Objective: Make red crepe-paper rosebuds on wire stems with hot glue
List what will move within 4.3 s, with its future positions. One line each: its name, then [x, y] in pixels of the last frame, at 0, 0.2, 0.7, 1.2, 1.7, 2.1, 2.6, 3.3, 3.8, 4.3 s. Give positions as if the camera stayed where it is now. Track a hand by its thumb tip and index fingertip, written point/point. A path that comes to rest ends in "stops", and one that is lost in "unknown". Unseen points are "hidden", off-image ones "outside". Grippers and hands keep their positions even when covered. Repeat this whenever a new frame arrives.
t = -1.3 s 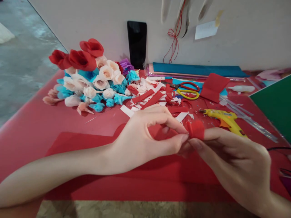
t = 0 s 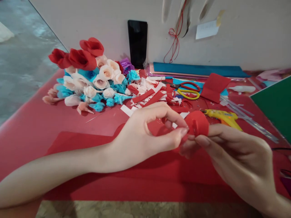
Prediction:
red crepe-paper rosebud on a wire stem: [196, 124] [194, 124] [193, 125] [192, 128] [203, 117] [208, 114] [209, 113] [210, 112] [209, 112] [190, 115]
left hand: [179, 131]/[182, 133] [184, 133]/[186, 134] [186, 135]/[186, 136] [180, 137]/[180, 137] [179, 128]/[180, 131] [172, 112]/[172, 116] [159, 107]/[162, 114] [166, 108]/[160, 111] [163, 102]/[150, 112] [164, 113]/[159, 113]
right hand: [193, 143]/[194, 151] [192, 144]/[191, 150] [190, 140]/[194, 150] [188, 143]/[191, 148] [199, 130]/[195, 137] [204, 129]/[204, 134] [205, 125]/[204, 131] [206, 124]/[206, 130] [208, 126]/[206, 129] [194, 124]/[190, 132]

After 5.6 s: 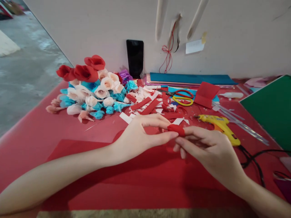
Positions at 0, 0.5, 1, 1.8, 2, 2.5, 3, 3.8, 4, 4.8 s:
red crepe-paper rosebud on a wire stem: [176, 130] [174, 132] [180, 127] [178, 132] [177, 133] [175, 134] [178, 130] [180, 133] [180, 133] [175, 147]
left hand: [177, 134]/[172, 137] [172, 134]/[173, 139] [164, 120]/[177, 125] [174, 140]/[177, 138] [173, 141]/[174, 138] [172, 137]/[176, 139] [174, 136]/[178, 136] [172, 138]/[178, 139] [173, 139]/[179, 139] [161, 152]/[171, 156]
right hand: [175, 140]/[175, 142] [174, 141]/[173, 146] [181, 139]/[182, 149] [179, 142]/[176, 139] [179, 144]/[177, 145] [178, 144]/[176, 146] [181, 142]/[181, 149] [181, 142]/[183, 147] [182, 143]/[184, 149] [183, 152]/[184, 156]

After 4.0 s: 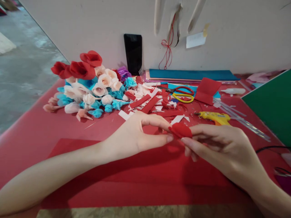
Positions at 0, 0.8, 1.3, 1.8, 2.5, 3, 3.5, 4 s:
red crepe-paper rosebud on a wire stem: [181, 130] [175, 145] [175, 150] [176, 151] [175, 149] [175, 145] [170, 142] [160, 132]
yellow hot glue gun: [219, 118] [219, 118] [219, 118] [219, 118] [219, 118] [219, 118] [219, 118] [245, 109]
left hand: [173, 137]/[179, 136] [161, 150]/[171, 154] [163, 152]/[170, 149] [168, 153]/[175, 158] [169, 150]/[175, 158] [170, 146]/[172, 152] [168, 144]/[171, 150] [160, 134]/[163, 139]
right hand: [182, 141]/[185, 147] [184, 151]/[185, 154] [186, 154]/[183, 156] [187, 156]/[185, 158] [187, 151]/[184, 154] [199, 133]/[195, 135] unknown

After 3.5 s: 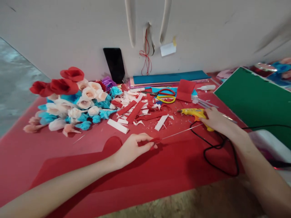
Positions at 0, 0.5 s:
red crepe-paper rosebud on a wire stem: [156, 140] [147, 133]
yellow hot glue gun: [198, 114] [201, 107]
left hand: [154, 143]/[157, 147] [147, 135]/[150, 139]

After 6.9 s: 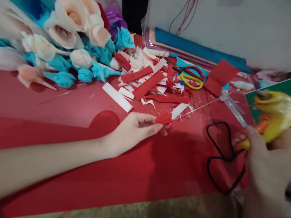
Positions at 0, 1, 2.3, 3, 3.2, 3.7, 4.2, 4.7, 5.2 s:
red crepe-paper rosebud on a wire stem: [164, 119] [164, 121] [166, 123] [167, 126] [167, 123] [167, 119] [185, 129] [189, 134] [190, 132]
yellow hot glue gun: [273, 115] [225, 116] stops
left hand: [165, 126]/[166, 133] [164, 127]/[165, 133] [164, 129]/[165, 135] [165, 130]/[163, 138] [163, 129]/[165, 137] [166, 128]/[170, 137] [183, 141]/[184, 157] [187, 147]/[191, 166] [188, 148]/[193, 169]
right hand: [239, 128]/[253, 131] [177, 136]/[171, 130] [175, 134]/[174, 131] [176, 137]/[172, 137] [193, 136]/[192, 137] [209, 113]/[207, 106] [200, 137]/[197, 143] [214, 138]/[206, 144] [222, 142]/[217, 159]

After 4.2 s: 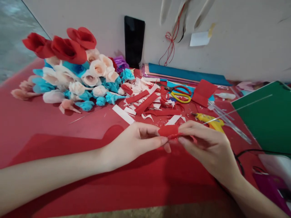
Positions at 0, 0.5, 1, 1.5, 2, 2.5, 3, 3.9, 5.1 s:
red crepe-paper rosebud on a wire stem: [169, 131] [170, 133] [171, 132] [170, 132] [171, 133] [175, 144] [178, 149] [178, 149] [173, 144]
left hand: [168, 138]/[170, 149] [169, 141]/[172, 153] [169, 141]/[172, 153] [169, 140]/[173, 151] [169, 142]/[172, 154] [172, 150]/[175, 166] [174, 154]/[176, 169] [175, 155]/[178, 171] [171, 150]/[174, 162]
right hand: [180, 137]/[176, 138] [187, 135]/[181, 138] [191, 137]/[188, 147] [187, 144]/[188, 145] [189, 126]/[186, 114] [182, 147]/[180, 147] [183, 151]/[182, 151] [183, 152]/[184, 154] [178, 149]/[176, 145]

